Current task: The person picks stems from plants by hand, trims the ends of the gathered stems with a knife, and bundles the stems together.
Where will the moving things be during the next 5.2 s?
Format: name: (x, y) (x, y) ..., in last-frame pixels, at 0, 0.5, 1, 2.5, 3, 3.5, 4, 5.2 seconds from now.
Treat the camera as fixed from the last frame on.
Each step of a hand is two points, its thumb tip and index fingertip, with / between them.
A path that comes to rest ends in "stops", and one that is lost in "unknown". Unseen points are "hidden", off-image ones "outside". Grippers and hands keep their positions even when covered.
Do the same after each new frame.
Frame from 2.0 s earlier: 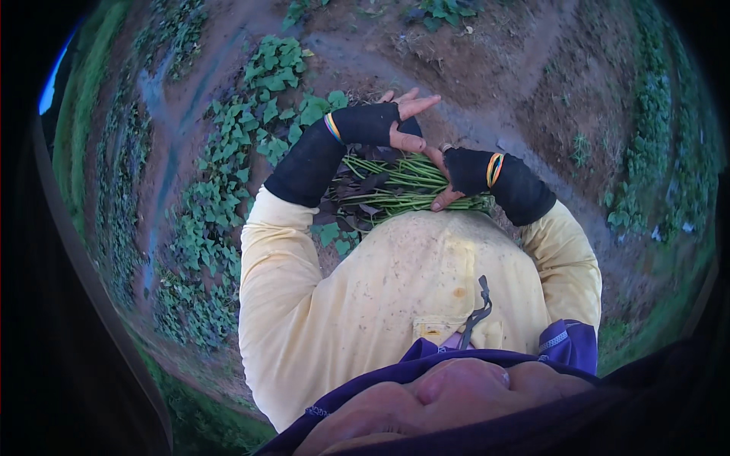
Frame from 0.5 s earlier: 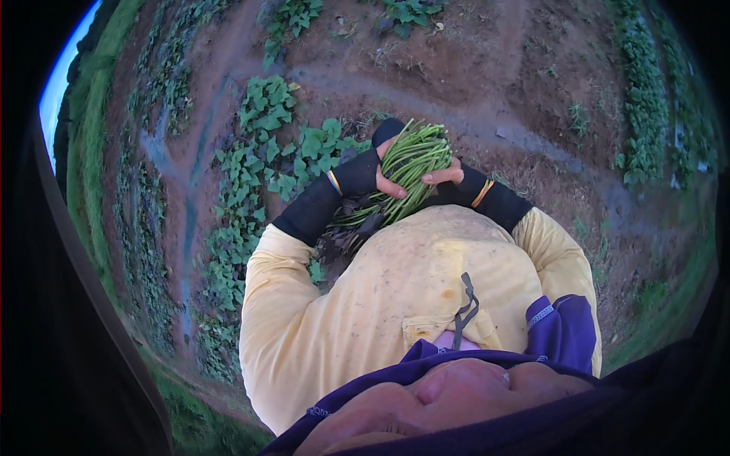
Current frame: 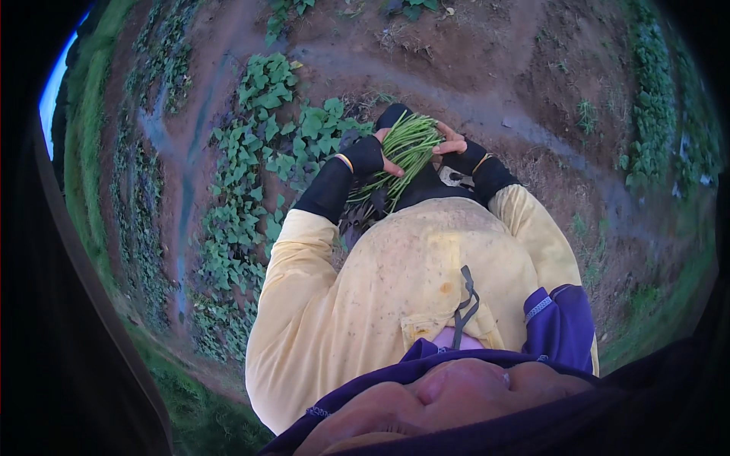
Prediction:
bundle of green stems with purple leaves: (398, 157) (392, 173) (357, 178) (399, 151) (387, 168) (398, 179) (374, 158) (392, 180)
yellow rubber band: (344, 162) (344, 162) (344, 162) (423, 148) (365, 136) (366, 157) (369, 182) hidden
left hand: (402, 172)/(400, 134) (417, 184)/(394, 126) (413, 171)/(402, 127) (411, 168)/(392, 120) (385, 180)/(393, 144) (393, 191)/(393, 154) (380, 165)/(370, 141) (410, 146)/(418, 139)
right hand: (436, 145)/(429, 126) (406, 139)/(405, 132) (403, 159)/(403, 151) (461, 147)/(470, 151) (411, 122)/(399, 131) (424, 144)/(418, 152) (416, 156)/(416, 153) (420, 189)/(412, 144)

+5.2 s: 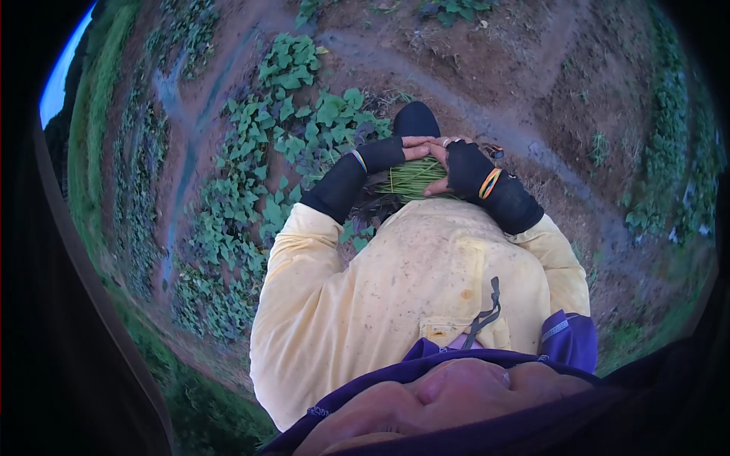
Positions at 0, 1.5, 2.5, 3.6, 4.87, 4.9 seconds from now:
bundle of green stems with purple leaves: (405, 179) (439, 162) (473, 57) outside outside outside
knife with orange and black handle: (492, 148) hidden (530, 78) hidden (613, 4) (610, 1)
left hand: (428, 148)/(436, 142) (443, 175)/(451, 151) (480, 63)/(476, 54) unknown
right hand: (432, 192)/(430, 146) (510, 232)/(508, 234) (537, 91)/(535, 83) outside outside outside

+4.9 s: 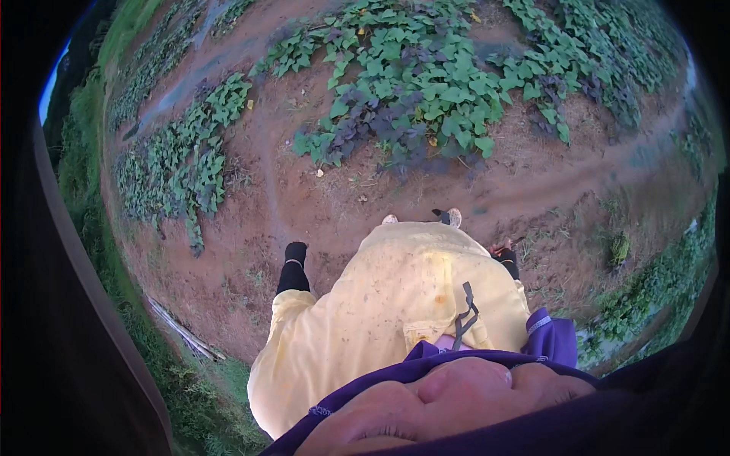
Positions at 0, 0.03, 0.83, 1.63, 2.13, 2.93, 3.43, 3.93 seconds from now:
knife with orange and black handle: (497, 250) (494, 245) (455, 180) (321, 84) (359, 143) (333, 31) (309, 118) (352, 154)
left hand: (308, 249)/(305, 248) (306, 258)/(302, 257) (302, 266)/(301, 264) (259, 234)/(258, 234) (194, 154)/(195, 153) (233, 55)/(238, 53) outside (317, 4)/(327, 3)
right hand: (513, 235)/(505, 239) (510, 229)/(503, 235) (446, 186)/(450, 199) (318, 97)/(326, 94) (352, 154)/(357, 164) (321, 36)/(330, 41) (301, 112)/(302, 119) (347, 142)/(346, 152)

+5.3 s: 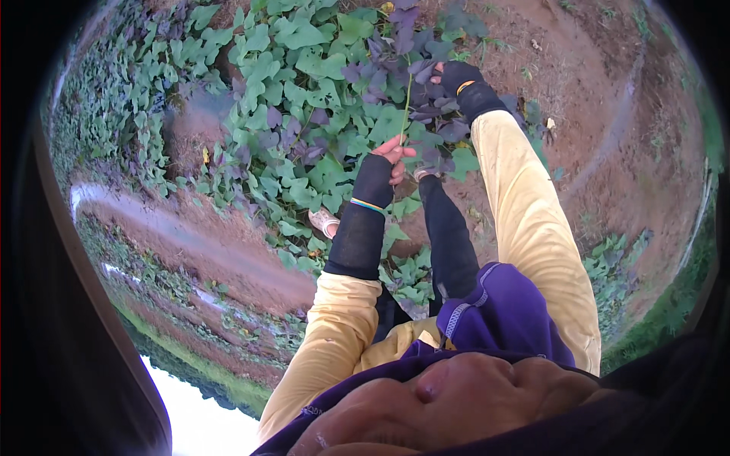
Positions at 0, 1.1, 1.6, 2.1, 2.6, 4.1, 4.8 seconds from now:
knife with orange and black handle: hidden (423, 186) (471, 119) (425, 152) (432, 117) (425, 203) (378, 209)
few thin stems with purple leaves: (406, 108) (393, 214) (375, 236) (405, 147) (336, 144) (386, 239) (388, 265)
left hand: (397, 150)/(404, 136) (383, 192)/(391, 182) (365, 204)/(372, 198) (412, 149)/(413, 148) (345, 133)/(350, 127) (341, 258)/(349, 252) (367, 250)/(378, 250)
right hand: (435, 76)/(439, 66) (414, 202)/(416, 194) (464, 130)/(471, 121) (415, 175)/(415, 167) (427, 124)/(434, 115) (407, 228)/(409, 206) (379, 222)/(378, 205)

